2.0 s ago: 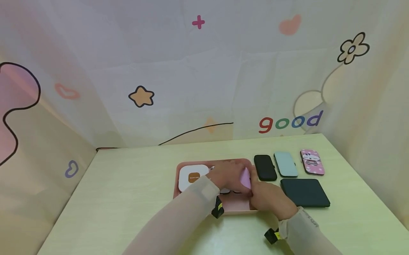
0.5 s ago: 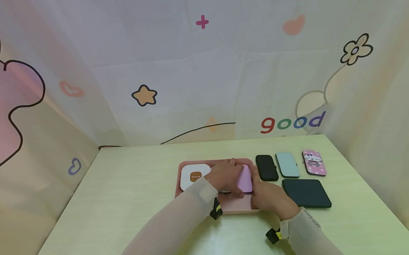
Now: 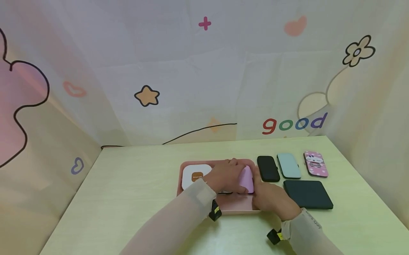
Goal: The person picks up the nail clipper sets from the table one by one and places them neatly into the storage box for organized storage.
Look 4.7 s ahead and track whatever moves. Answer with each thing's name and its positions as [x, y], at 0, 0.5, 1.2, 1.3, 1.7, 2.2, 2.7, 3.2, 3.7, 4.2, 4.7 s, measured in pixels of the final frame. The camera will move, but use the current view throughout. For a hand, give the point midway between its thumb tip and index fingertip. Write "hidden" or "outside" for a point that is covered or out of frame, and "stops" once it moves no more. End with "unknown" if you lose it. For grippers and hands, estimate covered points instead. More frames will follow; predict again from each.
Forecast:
left hand: [244, 177] [240, 175] [221, 168] [217, 166] [209, 165] [207, 167] [201, 169] [191, 168] [193, 165] [192, 159] [192, 161]
right hand: [251, 178] [251, 179] [251, 179] [251, 179] [251, 179] [250, 162] [239, 158] [231, 162] [229, 161] [231, 159] [234, 157]

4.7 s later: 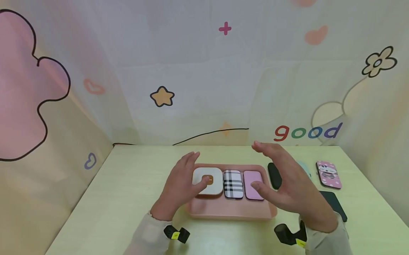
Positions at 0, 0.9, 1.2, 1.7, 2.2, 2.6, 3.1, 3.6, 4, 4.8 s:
large dark green nail clipper case: [332, 203] [332, 203] [332, 203] [332, 203] [332, 203] [332, 203] [332, 203] [332, 203] [308, 203] [304, 198]
left hand: [204, 163] [199, 178] [197, 179] stops
right hand: [252, 162] [252, 161] [251, 162] [259, 159] [261, 159] [263, 162] [275, 172] [295, 191] [303, 201] [301, 197]

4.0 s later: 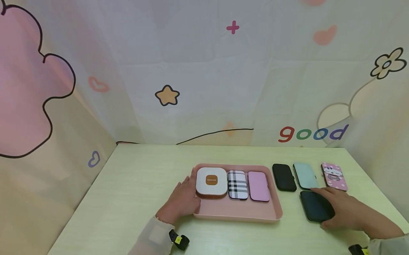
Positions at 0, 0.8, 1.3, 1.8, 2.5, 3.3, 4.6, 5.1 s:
large dark green nail clipper case: [321, 206] [318, 201] [306, 189] [283, 179] [254, 174] [220, 179] [207, 180] [208, 180]
right hand: [308, 203] [306, 199] [295, 186] [275, 176] [249, 171] [218, 178] [203, 177] [203, 177]

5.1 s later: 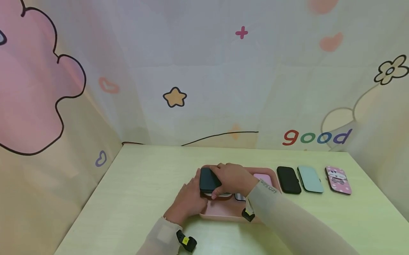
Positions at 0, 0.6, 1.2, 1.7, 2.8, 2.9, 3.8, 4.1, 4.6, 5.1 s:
small black nail clipper case: [289, 180] [289, 180] [289, 180] [289, 180] [288, 180] [288, 180] [290, 179] [294, 175] [294, 173] [290, 171]
right hand: [209, 178] [211, 178] [252, 158] [274, 161] [277, 178] [277, 178] [280, 178] [284, 174] [283, 171] [279, 170]

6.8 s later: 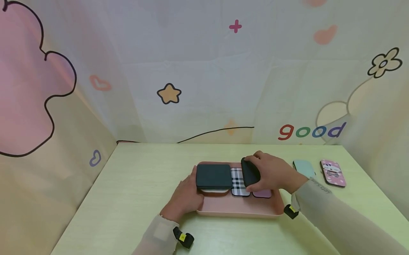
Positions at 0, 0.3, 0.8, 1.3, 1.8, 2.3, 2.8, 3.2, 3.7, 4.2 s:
small black nail clipper case: [251, 173] [247, 174] [243, 178] stops
right hand: [244, 172] [239, 174] [236, 177] [233, 178] [233, 178] [233, 178] [234, 178] [234, 176] [238, 176] [247, 169]

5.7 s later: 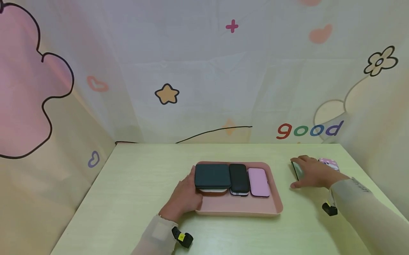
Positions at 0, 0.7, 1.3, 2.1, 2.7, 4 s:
light mint nail clipper case: [298, 171] [301, 172] [300, 173] [299, 176] [289, 171] [260, 175]
right hand: [286, 170] [289, 172] [288, 171] [287, 174] [277, 169] [251, 174]

